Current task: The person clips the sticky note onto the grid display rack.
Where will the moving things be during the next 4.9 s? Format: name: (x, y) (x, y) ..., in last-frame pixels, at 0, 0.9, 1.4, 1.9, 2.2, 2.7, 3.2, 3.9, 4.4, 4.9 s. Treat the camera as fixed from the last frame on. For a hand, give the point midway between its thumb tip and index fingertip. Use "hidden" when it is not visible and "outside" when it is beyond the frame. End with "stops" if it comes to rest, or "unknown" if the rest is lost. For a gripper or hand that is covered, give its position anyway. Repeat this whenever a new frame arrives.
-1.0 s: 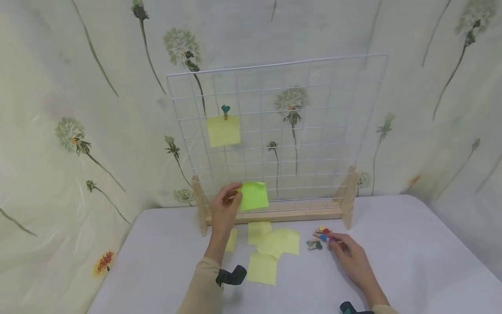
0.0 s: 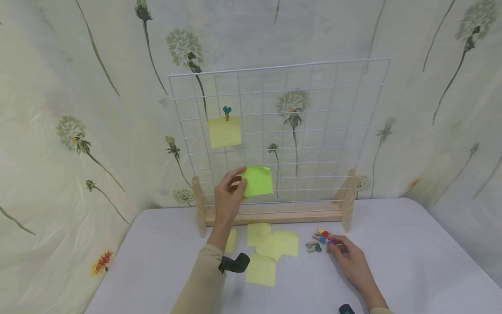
bright green sticky note: (257, 181) (262, 172) (263, 165) (263, 157) (264, 156) (265, 154) (266, 152) (268, 147) (267, 146) (268, 143)
purple heart clothespin: (331, 242) (331, 243) (331, 243) (328, 233) (326, 220) (317, 202) (310, 197) (307, 183) (305, 176) (303, 172)
left hand: (255, 174) (261, 165) (260, 159) (261, 151) (262, 150) (262, 148) (263, 145) (265, 141) stops
right hand: (334, 236) (335, 237) (335, 236) (337, 227) (335, 216) (326, 200) (320, 193) (315, 182) (313, 175) (310, 169)

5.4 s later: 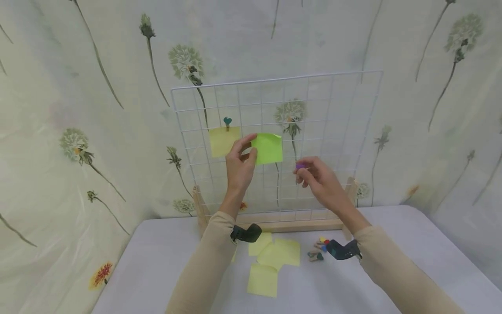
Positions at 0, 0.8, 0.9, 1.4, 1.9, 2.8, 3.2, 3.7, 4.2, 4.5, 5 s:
purple heart clothespin: (299, 168) (295, 160) (294, 160) (289, 151) (282, 149) (279, 135) (278, 126) (274, 124) (270, 121) stops
right hand: (306, 169) (303, 161) (303, 159) (297, 152) (291, 149) (289, 132) (289, 124) (290, 123) (284, 122) stops

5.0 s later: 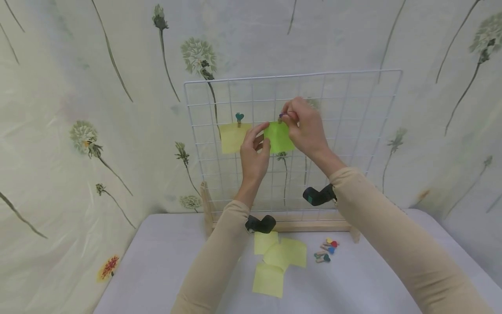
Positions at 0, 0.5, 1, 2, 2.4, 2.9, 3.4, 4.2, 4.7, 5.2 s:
left hand: (278, 132) (278, 132) (278, 132) (278, 132) (277, 135) (276, 139) (276, 142) (276, 148) (277, 154) (277, 159)
right hand: (296, 119) (295, 119) (294, 120) (294, 121) (297, 122) (301, 121) (308, 136) (313, 157) (313, 174) (310, 190)

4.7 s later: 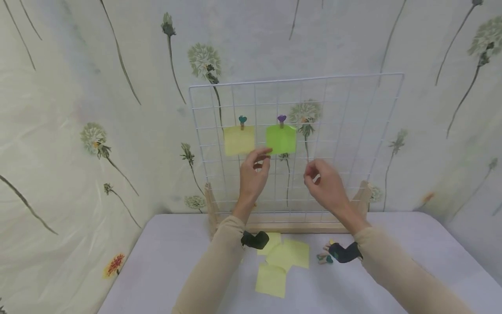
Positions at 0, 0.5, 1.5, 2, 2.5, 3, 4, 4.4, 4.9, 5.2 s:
left hand: (279, 155) (279, 159) (277, 181) (275, 194) (273, 203) (274, 215) (276, 232) (278, 237) (280, 239) (280, 241)
right hand: (315, 174) (312, 190) (313, 204) (317, 211) (322, 216) (325, 222) (339, 235) (343, 240) (344, 242) (340, 244)

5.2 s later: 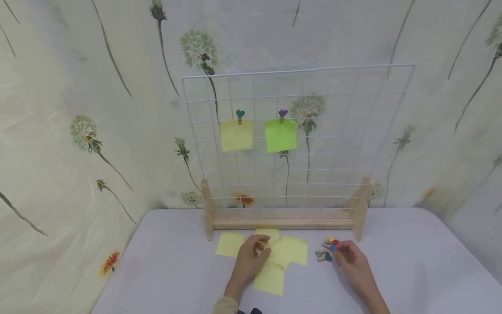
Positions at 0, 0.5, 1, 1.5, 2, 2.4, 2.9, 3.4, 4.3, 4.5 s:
pale yellow sticky note: (280, 253) (280, 253) (281, 253) (280, 253) (275, 250) (271, 247) (267, 247) (265, 241) (258, 231) (258, 227)
left hand: (278, 241) (279, 243) (279, 244) (277, 241) (273, 237) (270, 233) (268, 230) (264, 223) (260, 214) (259, 212)

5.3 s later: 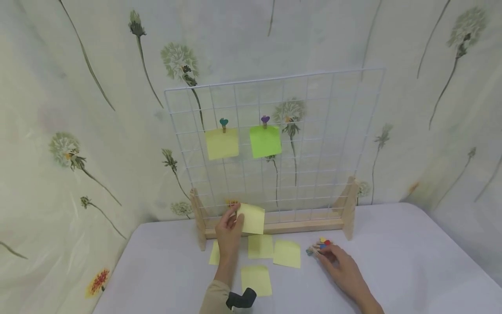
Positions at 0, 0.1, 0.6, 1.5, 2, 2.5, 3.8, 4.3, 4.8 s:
pale yellow sticky note: (251, 219) (253, 218) (260, 213) (278, 201) (286, 195) (294, 189) (303, 179) (306, 174) (308, 163)
dark green heart clothespin: (315, 250) (316, 248) (323, 246) (329, 248) (328, 249) (330, 245) (348, 210) (344, 196) (346, 169)
left hand: (251, 208) (252, 207) (260, 203) (278, 192) (286, 187) (294, 181) (300, 174) (304, 170) (306, 161)
right hand: (326, 251) (327, 249) (335, 243) (338, 242) (339, 241) (342, 241) (356, 204) (350, 192) (353, 166)

